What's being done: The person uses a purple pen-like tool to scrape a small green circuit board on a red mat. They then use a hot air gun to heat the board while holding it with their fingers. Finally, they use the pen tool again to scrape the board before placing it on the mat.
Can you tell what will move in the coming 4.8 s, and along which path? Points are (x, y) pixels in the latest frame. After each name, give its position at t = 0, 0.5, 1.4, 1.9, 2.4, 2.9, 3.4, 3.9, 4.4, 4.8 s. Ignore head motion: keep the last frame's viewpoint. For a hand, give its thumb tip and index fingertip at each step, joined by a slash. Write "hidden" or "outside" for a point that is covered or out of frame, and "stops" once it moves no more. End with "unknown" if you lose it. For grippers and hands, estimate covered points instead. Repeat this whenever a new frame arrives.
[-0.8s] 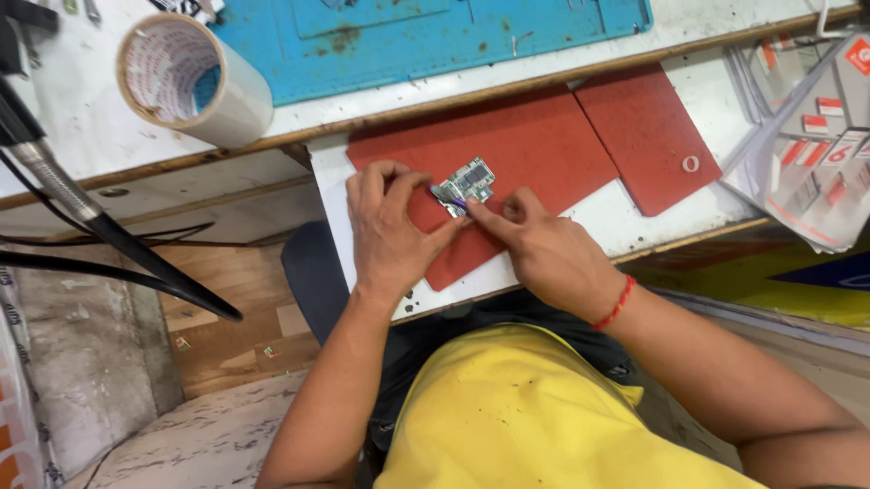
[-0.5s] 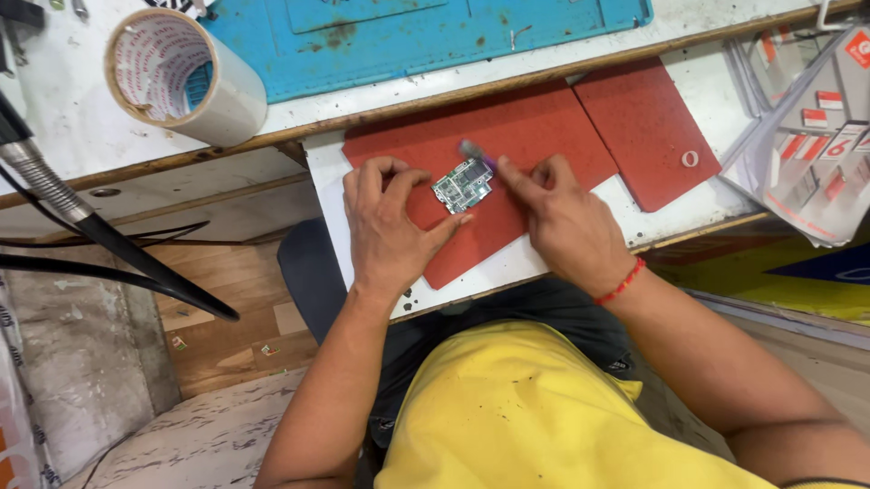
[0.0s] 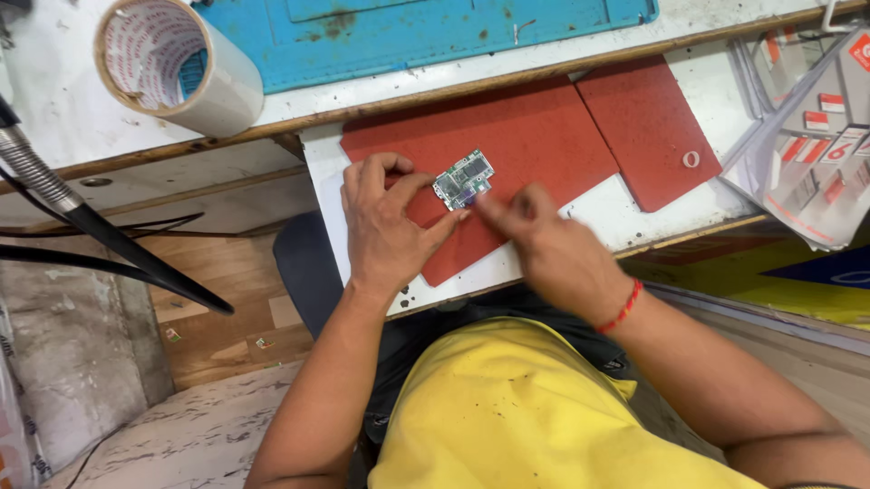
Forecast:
small purple brush tool: (472, 198) (453, 208) (464, 208) (486, 183) (477, 192) (469, 208) (487, 192) (491, 159) (495, 132) (474, 168)
left hand: (465, 222)/(435, 187) (461, 222)/(427, 175) (463, 226)/(431, 188) (459, 227)/(426, 201) (459, 225)/(428, 190) (455, 222)/(434, 197) (474, 213)/(448, 178) (487, 205)/(447, 165) (494, 186)/(452, 148) (468, 190)/(431, 167)
right hand: (529, 237)/(483, 197) (519, 238)/(474, 197) (524, 237)/(484, 191) (528, 236)/(490, 188) (518, 238)/(479, 196) (515, 271)/(478, 209) (535, 247)/(502, 198) unknown

